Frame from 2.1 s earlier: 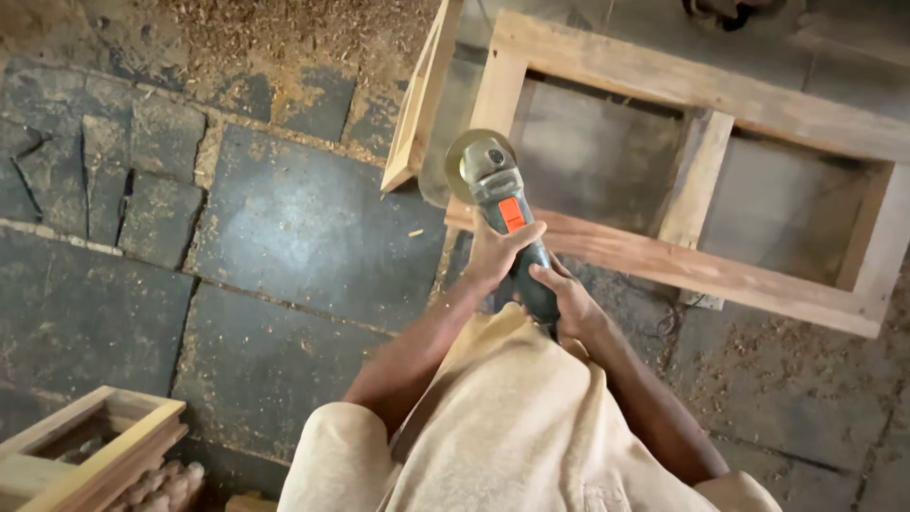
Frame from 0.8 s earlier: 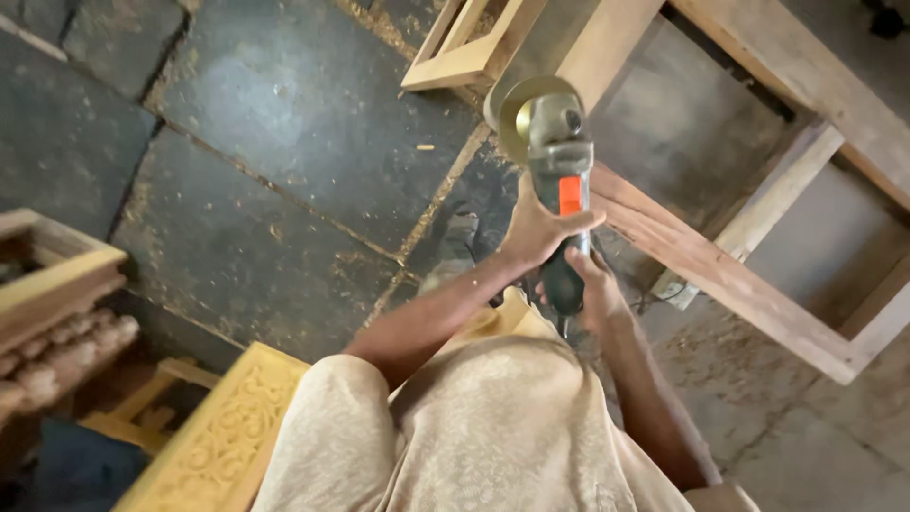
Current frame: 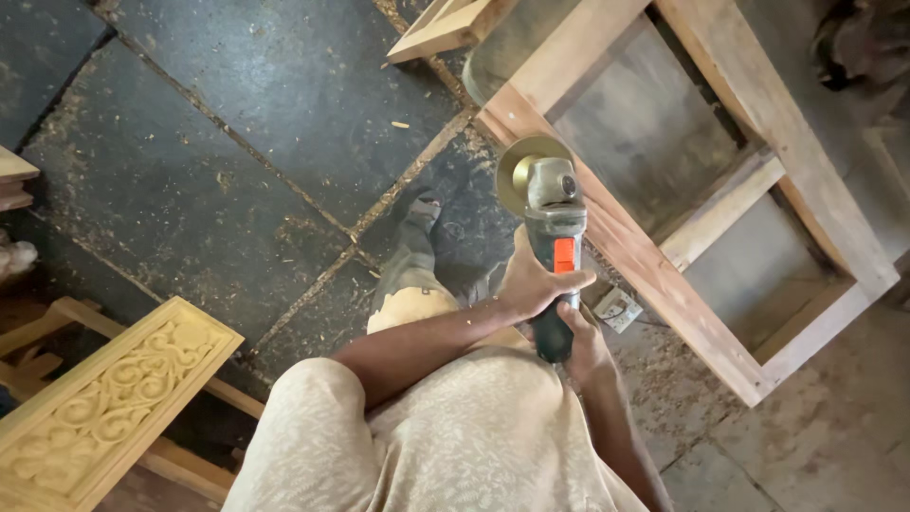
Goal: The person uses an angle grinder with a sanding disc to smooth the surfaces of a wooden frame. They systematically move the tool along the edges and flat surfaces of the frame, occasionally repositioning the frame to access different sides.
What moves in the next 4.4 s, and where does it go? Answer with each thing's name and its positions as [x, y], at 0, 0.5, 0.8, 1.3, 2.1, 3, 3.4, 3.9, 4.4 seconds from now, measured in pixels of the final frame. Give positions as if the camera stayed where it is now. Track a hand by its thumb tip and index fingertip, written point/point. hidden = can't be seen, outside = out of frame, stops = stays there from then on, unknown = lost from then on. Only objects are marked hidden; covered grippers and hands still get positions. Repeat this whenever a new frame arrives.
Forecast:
angle grinder with orange switch: [556, 247] [623, 300] [564, 265] [521, 224] [642, 358] [587, 262] [534, 133] [483, 210] [541, 303]
left hand: [591, 275]/[548, 220] [658, 343]/[624, 261] [596, 304]/[554, 233] [559, 250]/[525, 204] [677, 399]/[649, 342] [622, 300]/[610, 243] [565, 157]/[538, 114] [515, 232]/[478, 185] [576, 341]/[546, 286]
right hand: [567, 305]/[544, 296] [617, 353]/[587, 343] [565, 322]/[551, 313] [527, 280]/[514, 265] [629, 405]/[614, 382] [575, 318]/[558, 309] [531, 199]/[510, 206] [494, 270]/[482, 265] [538, 360]/[526, 344]

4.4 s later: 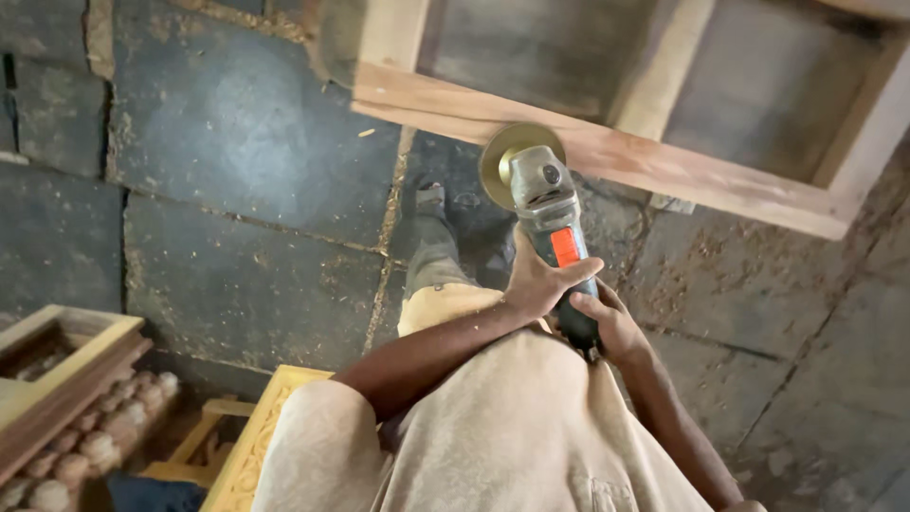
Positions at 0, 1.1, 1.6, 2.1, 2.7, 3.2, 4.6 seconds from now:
angle grinder with orange switch: [556, 239] [726, 229] [835, 232] [804, 225] [812, 222] [813, 218] [738, 246]
left hand: [596, 264]/[551, 219] [759, 263]/[742, 235] [851, 265]/[838, 244] [825, 259]/[818, 229] [826, 253]/[817, 226] [831, 248]/[817, 222] [773, 282]/[765, 251]
right hand: [575, 297]/[563, 284] [696, 288]/[678, 265] [797, 279]/[771, 262] [765, 278]/[747, 263] [783, 275]/[756, 262] [783, 269]/[756, 259] [714, 309]/[696, 286]

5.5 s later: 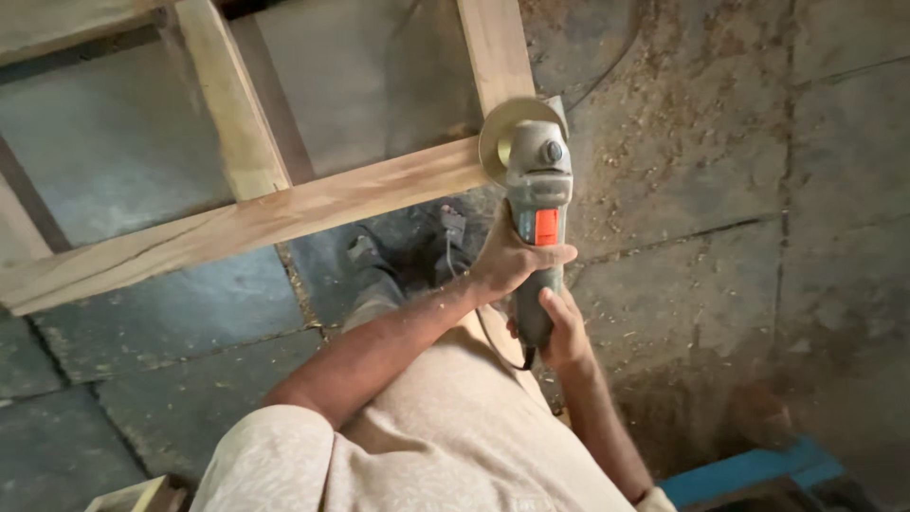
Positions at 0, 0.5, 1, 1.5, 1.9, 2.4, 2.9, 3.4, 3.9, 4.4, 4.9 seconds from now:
angle grinder with orange switch: [539, 220] [568, 233] [595, 174] [569, 180] [512, 191] [357, 195] [194, 210] [115, 225] [308, 204] [262, 226] [280, 221]
left hand: [570, 250]/[544, 197] [604, 266]/[569, 204] [637, 200]/[603, 151] [605, 208]/[569, 151] [544, 216]/[513, 160] [367, 213]/[338, 172] [172, 225]/[175, 197] [92, 225]/[99, 217] [294, 226]/[265, 186] [259, 236]/[245, 206] [287, 228]/[256, 210]
right hand: [547, 291]/[526, 277] [577, 304]/[545, 296] [604, 245]/[574, 241] [583, 248]/[550, 248] [536, 254]/[510, 257] [405, 248]/[397, 260] [255, 249]/[267, 247] [188, 246]/[210, 245] [367, 252]/[374, 241] [331, 272]/[336, 249] [331, 264]/[339, 246]

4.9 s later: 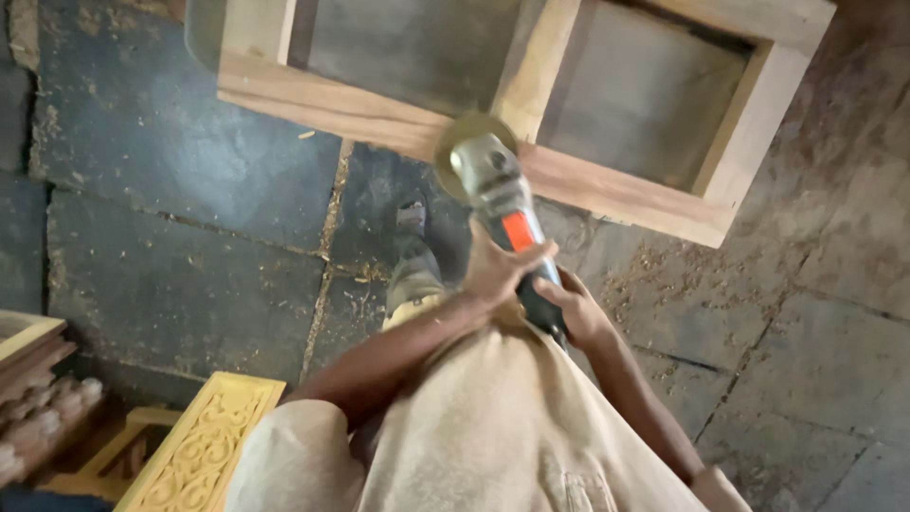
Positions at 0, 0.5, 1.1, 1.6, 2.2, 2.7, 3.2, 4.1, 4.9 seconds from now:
angle grinder with orange switch: [512, 228] [517, 223] [526, 219] [419, 224] [657, 264] [729, 264] [614, 207] [364, 184] [670, 282]
left hand: [549, 246]/[500, 209] [550, 245]/[504, 207] [560, 241]/[524, 198] [455, 237]/[426, 201] [693, 300]/[672, 256] [764, 298]/[737, 244] [644, 233]/[612, 191] [392, 191]/[367, 167] [707, 313]/[692, 277]
right hand: [541, 285]/[529, 267] [544, 280]/[533, 268] [550, 274]/[538, 263] [464, 273]/[457, 253] [658, 316]/[633, 306] [714, 310]/[682, 301] [615, 262]/[586, 262] [401, 231]/[400, 220] [664, 327]/[636, 320]

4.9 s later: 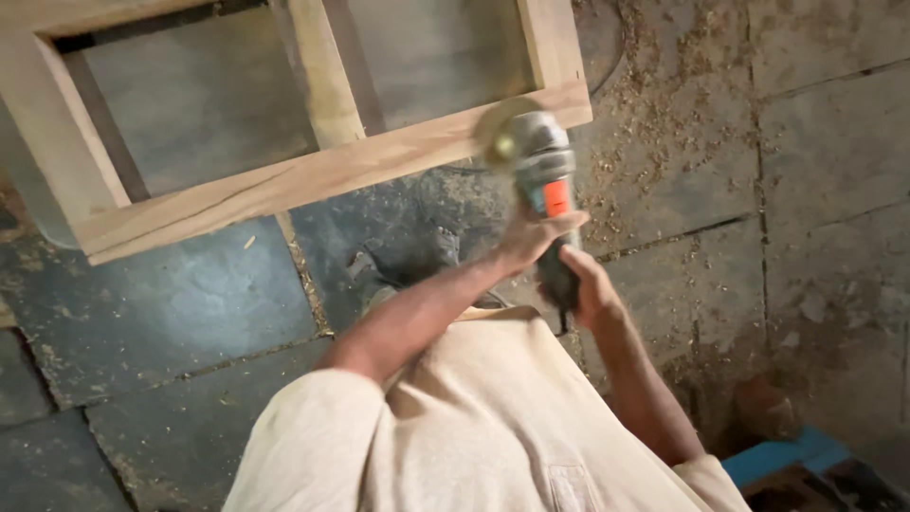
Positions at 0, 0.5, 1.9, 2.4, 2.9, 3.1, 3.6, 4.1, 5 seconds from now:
angle grinder with orange switch: [549, 199] [589, 156] [447, 142] [231, 150] [75, 118] [80, 145] [128, 160] [197, 188] [567, 125]
left hand: [584, 216]/[562, 185] [568, 180]/[554, 138] [473, 139]/[453, 109] [215, 140]/[216, 134] [28, 101]/[43, 108] [34, 128]/[51, 136] [100, 149]/[107, 155] [190, 175]/[179, 168] [596, 127]/[568, 101]
right hand: [568, 248]/[547, 252] [574, 227]/[561, 204] [482, 194]/[462, 186] [306, 187]/[298, 206] [164, 148]/[180, 176] [162, 173]/[183, 194] [199, 193]/[208, 206] [258, 226]/[262, 216] [571, 185]/[550, 181]

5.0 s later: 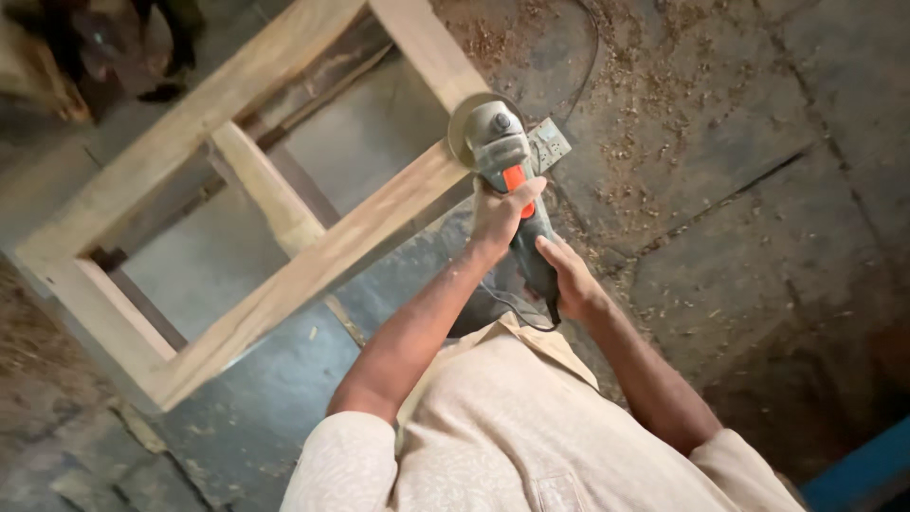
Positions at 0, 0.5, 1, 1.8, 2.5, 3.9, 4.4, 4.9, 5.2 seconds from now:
angle grinder with orange switch: [515, 185] [535, 149] [520, 149] [502, 160] [484, 176] [337, 263] [253, 296] [200, 322] [196, 340]
left hand: [538, 179]/[508, 163] [558, 148]/[546, 129] [542, 149]/[528, 133] [525, 150]/[510, 141] [505, 165]/[484, 148] [329, 261]/[324, 249] [238, 293]/[246, 289] [178, 322]/[187, 320] [171, 339]/[174, 338]
right hand: [540, 237]/[525, 235] [541, 205]/[528, 202] [538, 202]/[523, 205] [527, 207]/[513, 207] [515, 218]/[502, 224] [392, 279]/[392, 291] [309, 305]/[321, 318] [258, 326]/[278, 325] [257, 338]/[277, 347]

